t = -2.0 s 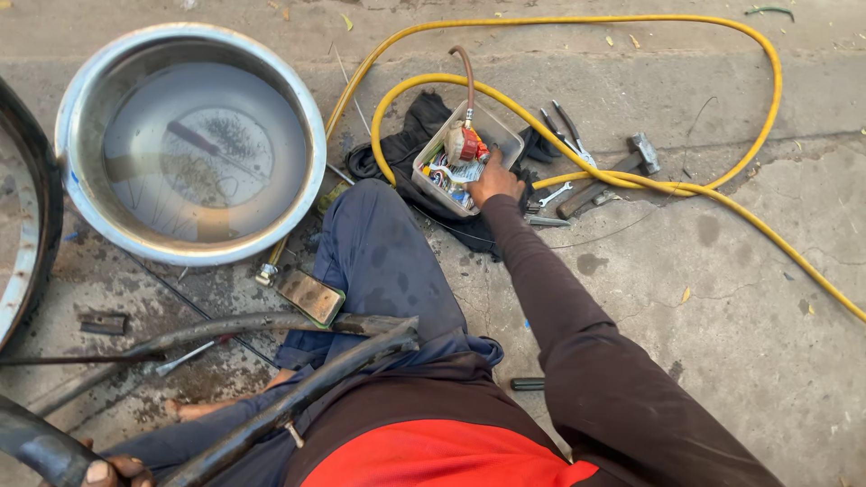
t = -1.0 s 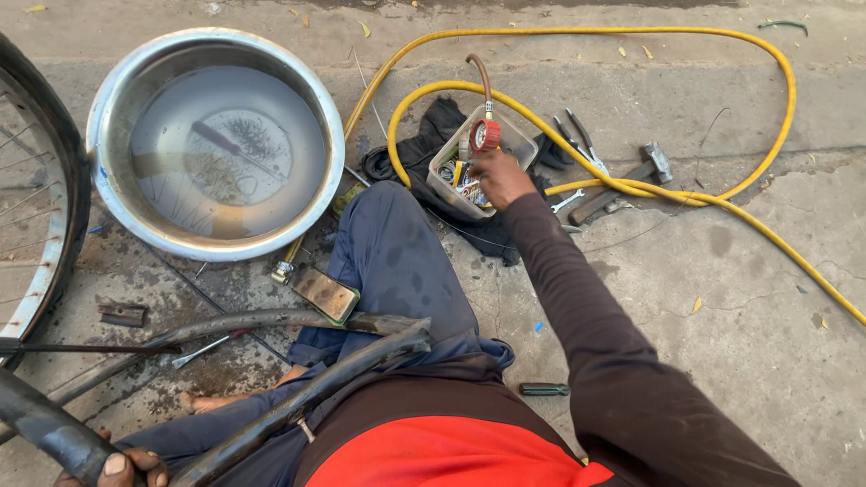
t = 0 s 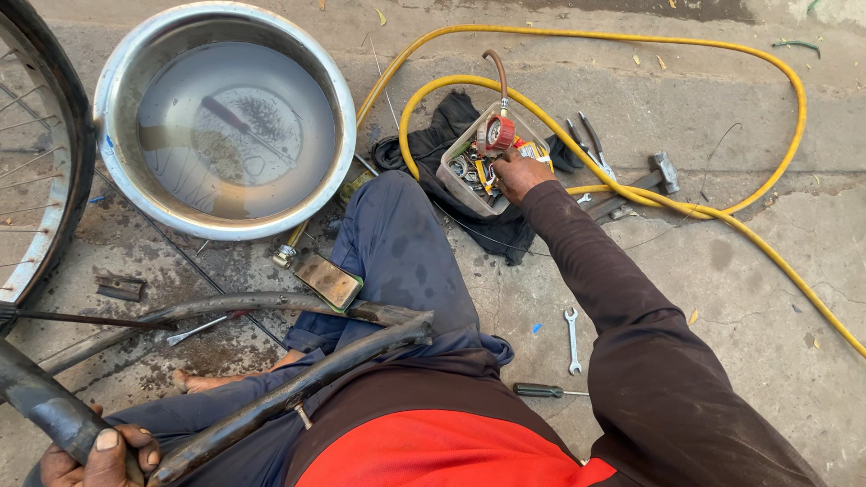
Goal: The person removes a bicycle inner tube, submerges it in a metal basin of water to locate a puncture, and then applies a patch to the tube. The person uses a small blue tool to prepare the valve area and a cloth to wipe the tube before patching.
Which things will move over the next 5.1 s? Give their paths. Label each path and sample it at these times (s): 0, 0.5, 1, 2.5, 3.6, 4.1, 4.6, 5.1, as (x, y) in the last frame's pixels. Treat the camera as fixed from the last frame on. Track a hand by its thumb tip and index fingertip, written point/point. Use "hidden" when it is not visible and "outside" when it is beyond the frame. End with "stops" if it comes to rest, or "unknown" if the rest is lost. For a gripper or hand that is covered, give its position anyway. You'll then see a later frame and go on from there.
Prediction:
black bicycle inner tube: (57, 413) (54, 425) (60, 431) (40, 407) (47, 405) (36, 414) (43, 408) (50, 399)
yellow and white packet: (533, 152) (521, 150) (519, 147) (512, 144) (497, 147) (467, 173) (471, 169) hidden
left hand: (108, 419)/(101, 404) (110, 429)/(104, 418) (106, 433)/(99, 419) (103, 425)/(95, 421) (102, 415)/(93, 408) (97, 430)/(87, 428) (103, 424)/(95, 423) (114, 418)/(104, 420)
right hand: (493, 178)/(490, 168) (481, 175)/(483, 166) (496, 178)/(485, 171) (474, 152)/(476, 146) (478, 158)/(482, 153) (472, 176)/(457, 170) (468, 175)/(461, 170) (474, 165)/(473, 161)

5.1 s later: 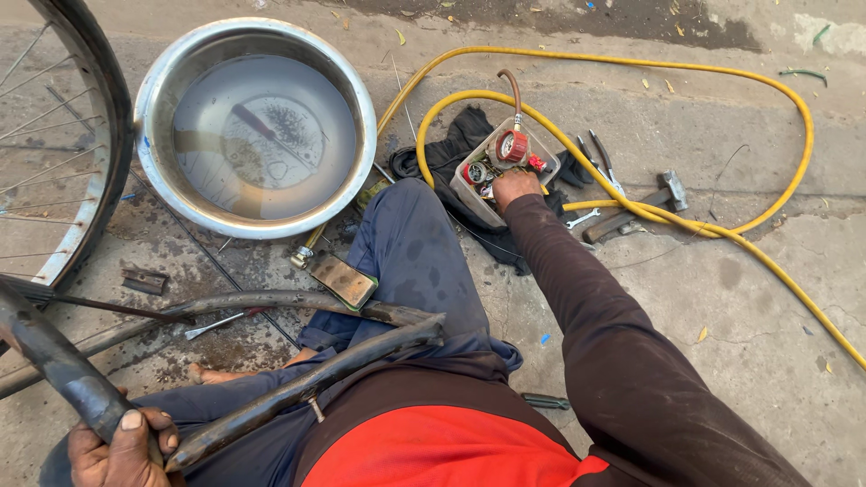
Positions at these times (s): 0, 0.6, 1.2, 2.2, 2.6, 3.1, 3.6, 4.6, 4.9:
right hand: (499, 188)/(498, 184) (498, 181)/(496, 173) (497, 187)/(491, 184) (494, 200)/(484, 190) (494, 196)/(490, 188) (492, 194)/(493, 187) (484, 175)/(490, 183) (501, 182)/(500, 173) (492, 186)/(492, 182)

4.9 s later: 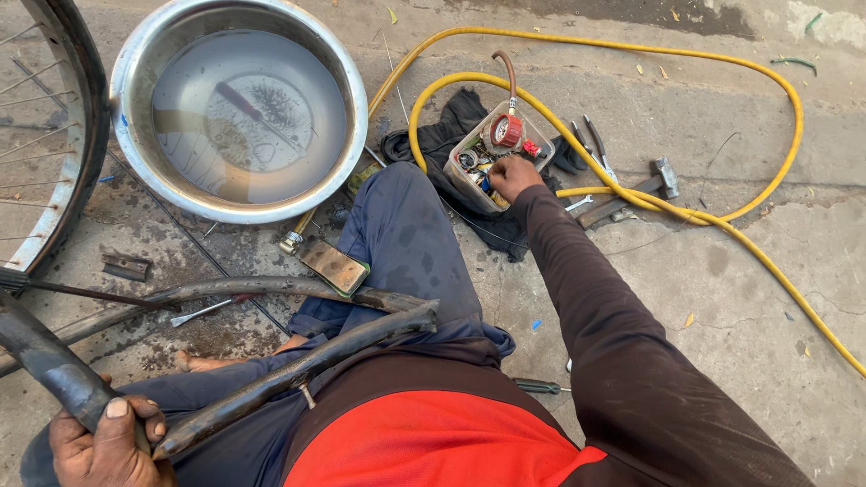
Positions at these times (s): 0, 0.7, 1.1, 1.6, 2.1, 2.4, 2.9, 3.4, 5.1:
black bicycle inner tube: (68, 379) (73, 380) (72, 379) (85, 373) (137, 343) (146, 340) (161, 311) (146, 247) (131, 187)
left hand: (119, 397)/(109, 398) (121, 395)/(116, 395) (124, 395)/(115, 394) (138, 391)/(126, 388) (177, 357)/(170, 351) (182, 356)/(176, 345) (210, 323)/(193, 319) (202, 263)/(156, 248) (189, 207)/(130, 185)
right hand: (484, 170)/(484, 166) (468, 175)/(477, 171) (477, 157)/(473, 156) (487, 163)/(485, 161) (524, 153)/(513, 138) (555, 139)/(545, 122) (403, 325)/(401, 318) (376, 265)/(376, 277) unknown

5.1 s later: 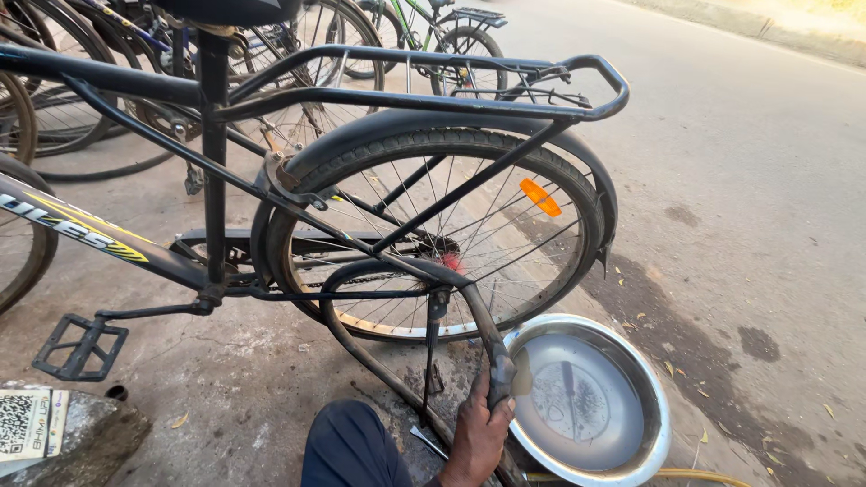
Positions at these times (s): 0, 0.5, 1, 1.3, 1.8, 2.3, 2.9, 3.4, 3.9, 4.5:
black bicycle inner tube: (499, 368) (496, 372) (514, 365) (481, 393) (476, 410) (459, 421) (465, 412) stops
small round tube patch: hidden hidden hidden hidden hidden (532, 456) (473, 462) (481, 460) (478, 464) (483, 469)
left hand: (509, 404)/(497, 366) (506, 399)/(498, 368) (526, 387)/(506, 363) (490, 432)/(475, 395) (430, 425)/(474, 426) (441, 445)/(445, 437) (461, 455)/(469, 456) (466, 464)/(474, 460) (471, 476)/(473, 469) (471, 475)/(476, 472)

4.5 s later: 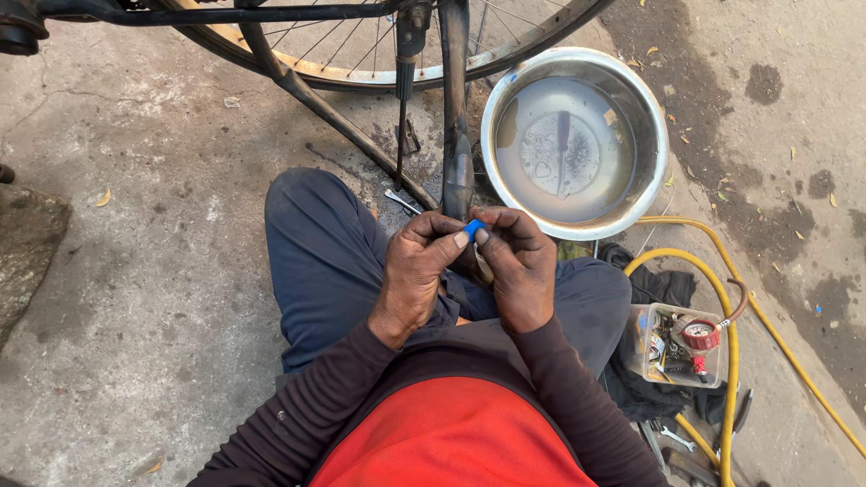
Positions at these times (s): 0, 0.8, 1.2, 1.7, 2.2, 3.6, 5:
right hand: (483, 236)/(480, 219) (491, 242)/(477, 223) (478, 244)/(477, 235) (485, 236)/(485, 227) (484, 235)/(487, 228) (485, 229)/(487, 224) (506, 222)/(499, 226)

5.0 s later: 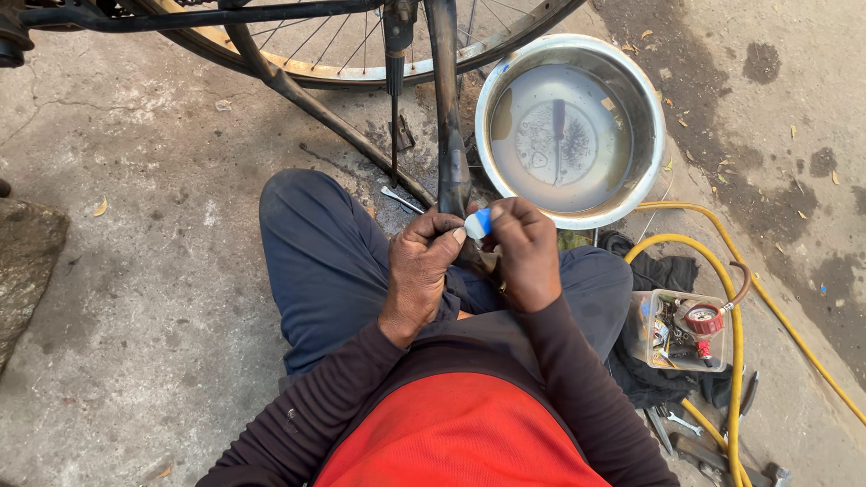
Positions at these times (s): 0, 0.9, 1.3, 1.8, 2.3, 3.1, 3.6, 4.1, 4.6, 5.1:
black bicycle inner tube: (452, 170) (430, 189) (433, 185) (430, 183) (434, 182) (438, 177) (432, 177) (438, 172) (435, 175) (442, 173)
small round tube patch: (474, 226) (454, 194) (445, 178) (434, 180) (435, 186) stops
blue patch backing film: (484, 219) (522, 127) stops
left hand: (460, 233)/(466, 225) (431, 220)/(422, 203) (439, 221)/(440, 185) (438, 220)/(440, 185) (439, 220)/(436, 173) (437, 226)/(438, 177) (429, 222)/(433, 178) (432, 222)/(436, 175) (430, 224)/(435, 177) (435, 229)/(448, 186)
right hand: (501, 212)/(494, 217) (494, 206)/(491, 209) (462, 194)/(463, 187) (449, 208)/(442, 194) (436, 160)/(431, 177) (436, 194)/(433, 190) (450, 200)/(434, 189) (447, 205)/(438, 189) (451, 201)/(439, 191) (439, 194)/(435, 186)

